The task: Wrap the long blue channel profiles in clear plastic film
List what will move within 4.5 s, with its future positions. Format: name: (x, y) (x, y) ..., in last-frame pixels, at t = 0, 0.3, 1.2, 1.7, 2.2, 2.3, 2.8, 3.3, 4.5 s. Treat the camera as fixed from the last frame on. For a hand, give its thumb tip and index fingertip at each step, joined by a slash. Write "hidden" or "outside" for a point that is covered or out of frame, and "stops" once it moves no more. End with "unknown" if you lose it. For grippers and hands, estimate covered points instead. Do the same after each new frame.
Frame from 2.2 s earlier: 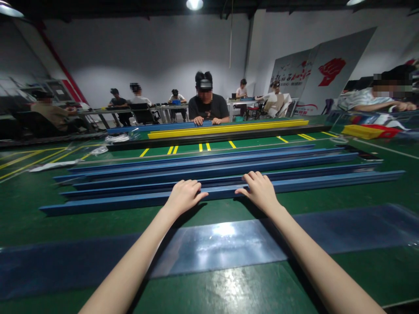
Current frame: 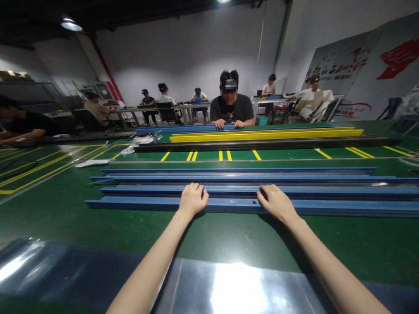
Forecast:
long blue channel profile: (241, 205) (243, 203) (239, 196) (237, 198) (240, 202) stops
long blue channel profile with pale interior: (236, 175) (236, 175) (236, 175) (236, 175) (236, 175) (236, 175) (236, 175) (236, 170) (243, 164)
left hand: (204, 190)/(204, 191) (202, 188)/(202, 189) (198, 182)/(198, 184) (200, 182)/(198, 184) (202, 185)/(200, 186) (202, 186)/(200, 186) (211, 175)/(210, 175) (227, 177)/(223, 164) (230, 171)/(219, 156)
right hand: (258, 192)/(258, 192) (256, 190)/(255, 191) (251, 187)/(251, 186) (252, 187)/(251, 186) (257, 190)/(256, 188) (256, 190)/(256, 188) (252, 186)/(253, 184) (249, 176)/(250, 166) (257, 169)/(263, 154)

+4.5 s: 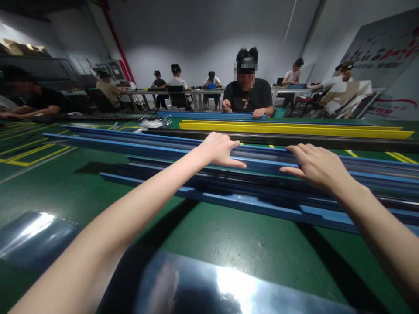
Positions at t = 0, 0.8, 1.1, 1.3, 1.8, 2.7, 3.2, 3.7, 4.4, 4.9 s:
long blue channel profile with pale interior: (262, 160) (253, 220) (249, 227) (246, 227) (241, 227) (237, 213) (233, 203) (229, 205) (214, 213) (194, 208)
left hand: (246, 167)/(234, 148) (234, 232)/(220, 201) (229, 237)/(217, 207) (227, 238)/(215, 208) (227, 230)/(218, 204) (216, 199)/(213, 196) (207, 189)/(208, 186) (206, 191)/(206, 188) (198, 199)/(199, 196) (204, 198)/(205, 193)
right hand: (279, 169)/(287, 150) (273, 233)/(281, 211) (264, 238)/(274, 219) (262, 238)/(271, 220) (261, 240)/(273, 221) (255, 224)/(268, 207) (243, 212)/(258, 200) (242, 216)/(258, 204) (293, 222)/(294, 225) (260, 211)/(261, 213)

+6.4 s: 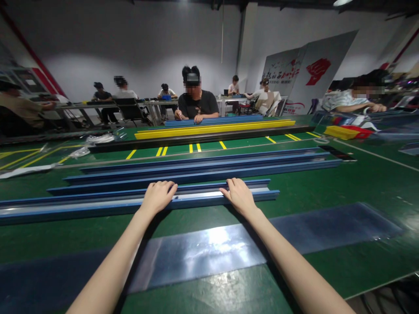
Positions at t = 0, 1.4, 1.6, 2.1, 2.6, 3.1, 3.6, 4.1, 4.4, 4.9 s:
long blue channel profile with pale interior: (131, 206) (127, 198) (127, 199) (124, 201) (126, 201) (126, 201) (128, 201) stops
clear plastic film sheet: (188, 256) (188, 256) (188, 256) (188, 256) (188, 256) (188, 256) (192, 255) (192, 252) (191, 233) (188, 205)
left hand: (177, 186)/(175, 188) (205, 181)/(203, 183) (205, 181)/(203, 183) (205, 182)/(204, 184) (206, 182)/(204, 184) (206, 182)/(203, 184) (207, 183)/(205, 182) (207, 179)/(206, 182) (213, 180)/(211, 182) (216, 187)/(216, 182)
right hand: (220, 190)/(228, 187) (237, 181)/(235, 176) (237, 181)/(236, 176) (238, 184)/(237, 177) (238, 193)/(238, 178) (236, 204)/(240, 204) (242, 238)/(242, 225) (245, 230)/(243, 229) (240, 216)/(239, 217) (244, 183)/(242, 185)

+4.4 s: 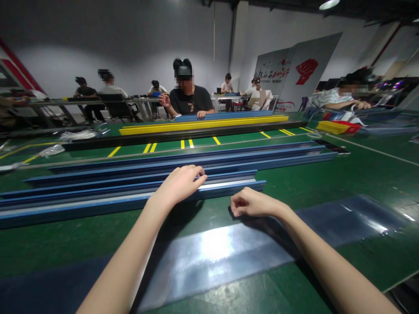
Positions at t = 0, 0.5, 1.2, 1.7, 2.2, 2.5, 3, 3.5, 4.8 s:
clear plastic film sheet: (182, 237) (178, 205) (174, 191) (164, 201) (161, 201) (159, 200) stops
left hand: (206, 175)/(204, 178) (209, 182)/(209, 178) (189, 185)/(193, 188) (191, 181)/(195, 179) (204, 182)/(203, 178) (207, 182)/(206, 178) (217, 194)/(212, 176) (219, 195)/(218, 176) (221, 192)/(218, 177)
right hand: (237, 214)/(236, 216) (241, 178)/(238, 180) (256, 172)/(254, 160) (236, 183)/(233, 172) (237, 182)/(235, 172) (242, 178)/(242, 171) (249, 172)/(254, 179) (237, 181)/(236, 173) (248, 173)/(249, 175)

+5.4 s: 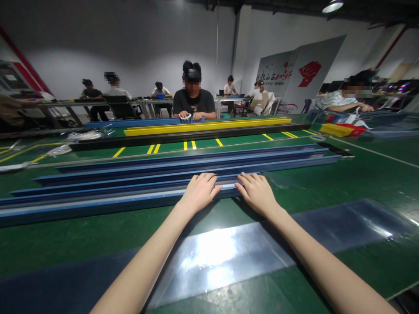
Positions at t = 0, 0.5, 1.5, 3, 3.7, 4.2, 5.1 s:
left hand: (222, 187)/(219, 180) (220, 184)/(216, 182) (222, 187)/(221, 182) (208, 179)/(202, 182) (226, 190)/(222, 183) (215, 179)/(207, 181) (215, 181)/(207, 181)
right hand: (236, 185)/(237, 178) (243, 179)/(243, 178) (235, 187)/(233, 181) (248, 176)/(250, 181) (239, 184)/(238, 182) (244, 179)/(245, 181) (243, 179)/(242, 176)

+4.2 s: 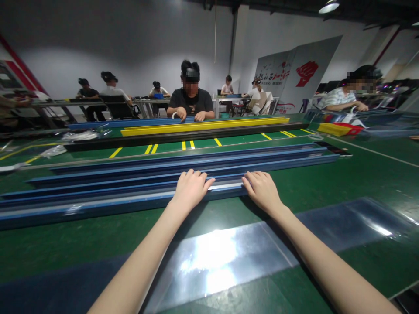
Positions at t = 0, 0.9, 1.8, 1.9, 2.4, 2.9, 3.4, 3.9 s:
left hand: (213, 180)/(206, 181) (214, 182)/(206, 182) (223, 192)/(224, 185) (223, 192)/(225, 185) stops
right hand: (243, 179)/(244, 181) (242, 179)/(241, 176) (266, 173)/(265, 183) (265, 173)/(264, 183) (264, 172)/(264, 184) (262, 171)/(262, 182) (259, 173)/(260, 183) (258, 176)/(261, 182)

